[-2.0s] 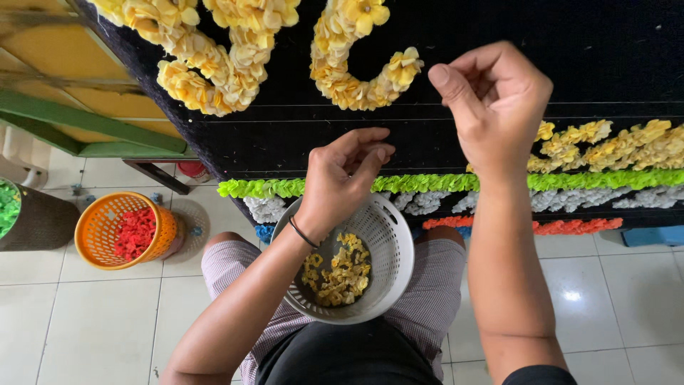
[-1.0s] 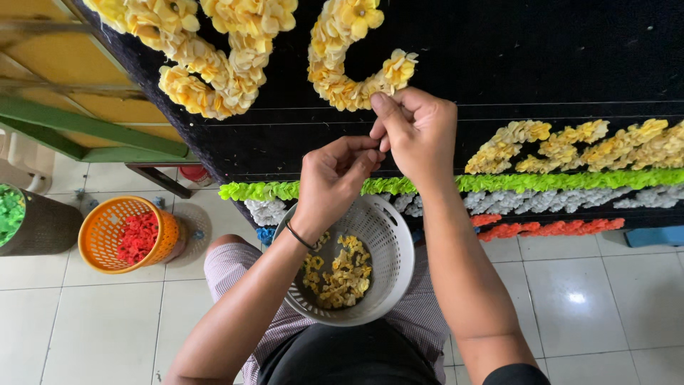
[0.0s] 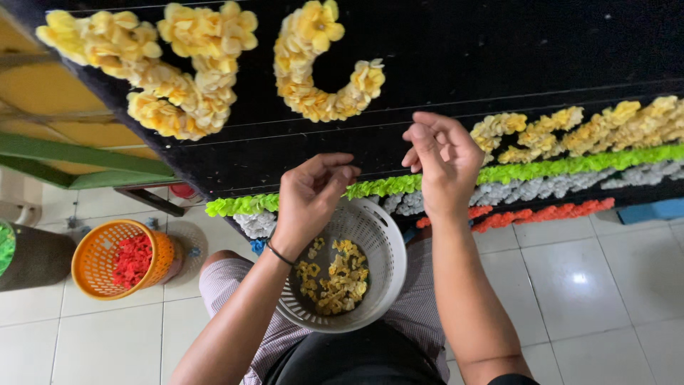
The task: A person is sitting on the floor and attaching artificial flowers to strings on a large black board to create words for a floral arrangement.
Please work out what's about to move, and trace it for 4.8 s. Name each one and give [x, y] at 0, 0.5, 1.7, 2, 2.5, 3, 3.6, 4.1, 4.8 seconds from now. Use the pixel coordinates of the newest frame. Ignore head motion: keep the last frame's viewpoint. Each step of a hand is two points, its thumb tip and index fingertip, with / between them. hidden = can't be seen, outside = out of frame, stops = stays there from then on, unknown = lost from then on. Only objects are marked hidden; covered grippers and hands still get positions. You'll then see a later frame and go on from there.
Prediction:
yellow fabric flower: hidden hidden [339, 89] [345, 103] [365, 66] [363, 56] hidden hidden hidden
yellow fabric flower: hidden hidden hidden hidden [345, 90] [371, 79] [367, 47] stops
left hand: [347, 173]/[352, 158] [362, 187]/[368, 172] [344, 96]/[349, 74] [342, 118]/[347, 82] [355, 94]/[355, 65] [361, 128]/[335, 60] [353, 139]/[346, 97] [340, 199]/[344, 179] [353, 151]/[355, 131]
right hand: [413, 126]/[417, 116] [513, 131]/[515, 132] [361, 61]/[364, 62] [344, 115]/[348, 100] [362, 52]/[367, 58] [371, 59]/[378, 71] [411, 47]/[425, 41] [484, 128]/[486, 126] [395, 103]/[399, 83]

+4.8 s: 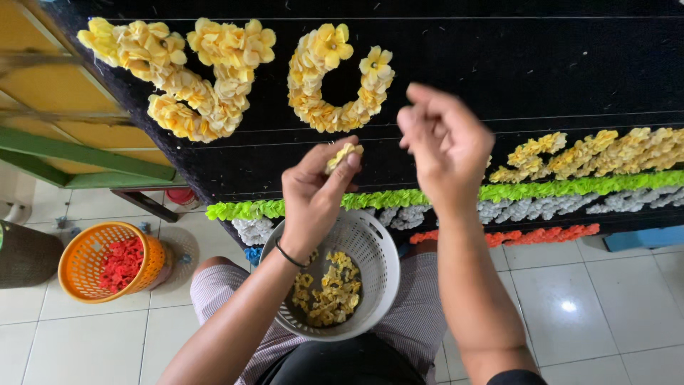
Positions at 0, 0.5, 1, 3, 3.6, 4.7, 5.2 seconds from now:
yellow fabric flower: [344, 156] [425, 64] [380, 74] hidden hidden hidden hidden
yellow fabric flower: hidden [340, 104] [347, 81] [377, 57] [377, 57] [377, 57] hidden
yellow fabric flower: hidden hidden hidden [480, 216] [368, 156] [374, 92] [373, 32]
left hand: [357, 158]/[359, 141] [355, 107]/[355, 90] [358, 90]/[357, 83] [494, 231]/[501, 216] [346, 149]/[356, 127] [355, 100]/[362, 69] [362, 99]/[363, 76]
right hand: [399, 117]/[403, 99] [422, 63]/[427, 59] [380, 60]/[383, 66] unknown

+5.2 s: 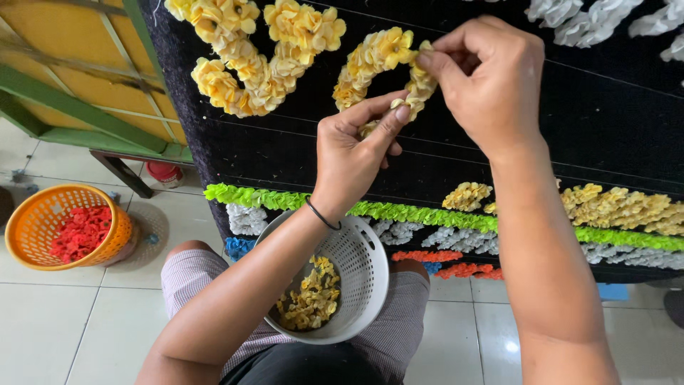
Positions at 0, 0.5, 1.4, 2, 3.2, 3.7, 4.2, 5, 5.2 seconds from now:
yellow fabric flower: [398, 105] [377, 129] [410, 59] [411, 53] stops
left hand: [405, 111]/[406, 91] [401, 127]/[411, 97] [384, 128]/[383, 47] [362, 169]/[369, 151] [373, 138]/[382, 109] [352, 87]/[337, 75] [340, 87]/[329, 77] [366, 159]/[376, 137] [331, 226]/[339, 217]
right hand: [418, 50]/[434, 55] [424, 44]/[430, 53] [408, 44]/[417, 55] [462, 84]/[466, 94] [359, 211]/[356, 208] [315, 256]/[309, 256] [327, 261]/[321, 260] [335, 258]/[328, 258] [360, 244]/[358, 235]

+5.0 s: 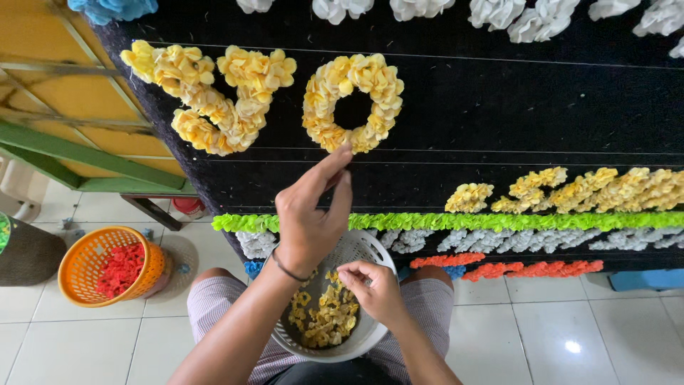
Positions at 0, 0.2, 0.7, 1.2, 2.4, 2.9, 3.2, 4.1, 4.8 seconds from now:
gray plastic basket: [331, 295] [331, 295] [329, 304] [339, 298] [377, 293] stops
yellow fabric flower: hidden hidden hidden hidden [463, 225] [411, 249] [401, 246] [434, 148] [416, 138]
left hand: [346, 174]/[351, 152] [333, 241]/[342, 231] [334, 328]/[337, 311] [345, 323]/[347, 306] [455, 226]/[450, 224] [388, 252]/[385, 250] [385, 257]/[383, 248] [401, 193]/[396, 183] [397, 176]/[392, 170]
right hand: [342, 272]/[336, 272] [367, 255]/[364, 247] [391, 282]/[381, 264] [401, 277]/[389, 259] [455, 243]/[457, 228] [414, 251]/[408, 252] [406, 250]/[399, 246] [429, 140]/[425, 145] [409, 132]/[418, 139]

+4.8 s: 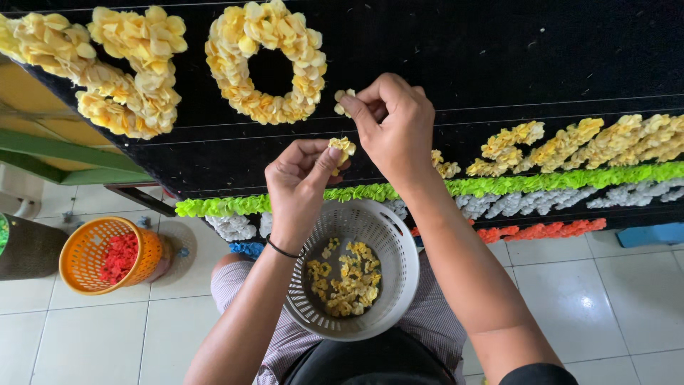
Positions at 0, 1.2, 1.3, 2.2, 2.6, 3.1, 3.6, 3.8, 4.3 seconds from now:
yellow fabric flower: [341, 149] [356, 104] [356, 104] [356, 104] [356, 104] [364, 107] [351, 162] [339, 155] [337, 153]
yellow fabric flower: hidden [332, 147] [347, 147] [370, 104] [369, 106] [395, 127] [389, 118] [367, 118] [354, 115]
left hand: [337, 146]/[335, 140] [338, 151]/[328, 110] [349, 160]/[336, 108] [350, 170]/[345, 115] [350, 165]/[352, 116] [358, 124]/[363, 98] [351, 166]/[353, 164] [340, 158]/[347, 139] [339, 154]/[343, 106]
right hand: [342, 96]/[355, 103] [352, 131]/[368, 131] [340, 149]/[351, 140] [369, 101]/[386, 109] [371, 107]/[378, 117] [399, 127]/[396, 119] [395, 115]/[394, 114] [372, 110]/[373, 114] [356, 104]/[356, 113]

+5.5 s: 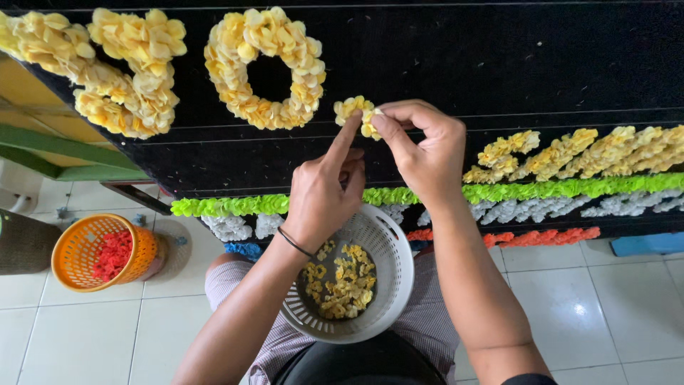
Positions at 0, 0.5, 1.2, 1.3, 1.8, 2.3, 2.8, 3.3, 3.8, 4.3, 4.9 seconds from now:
yellow fabric flower: [371, 123] [366, 113] [362, 111] [362, 111] [362, 111] [362, 111] hidden hidden hidden hidden hidden
yellow fabric flower: hidden hidden [437, 175] [434, 173] [398, 169] [370, 121] [373, 112] stops
yellow fabric flower: hidden hidden hidden hidden [353, 182] [348, 157] [354, 148] [381, 116] [383, 114] [390, 106] [377, 110]
left hand: [358, 172]/[355, 114] [353, 182]/[361, 166] [426, 174]/[430, 169] [431, 175]/[432, 171] [369, 181]/[366, 176] [356, 162]/[357, 150] [363, 162]/[357, 130] [369, 166]/[371, 118] [379, 181]/[385, 162] [395, 184]/[403, 166] [423, 186]/[421, 177]
right hand: [372, 114]/[373, 119] [367, 111]/[393, 120] [438, 191]/[438, 200] [443, 193]/[440, 200] [402, 168]/[395, 170] [373, 115]/[374, 117] [363, 154]/[368, 147] [385, 113]/[387, 120] [385, 119]/[405, 130] [386, 96]/[400, 115] [397, 228]/[402, 243]

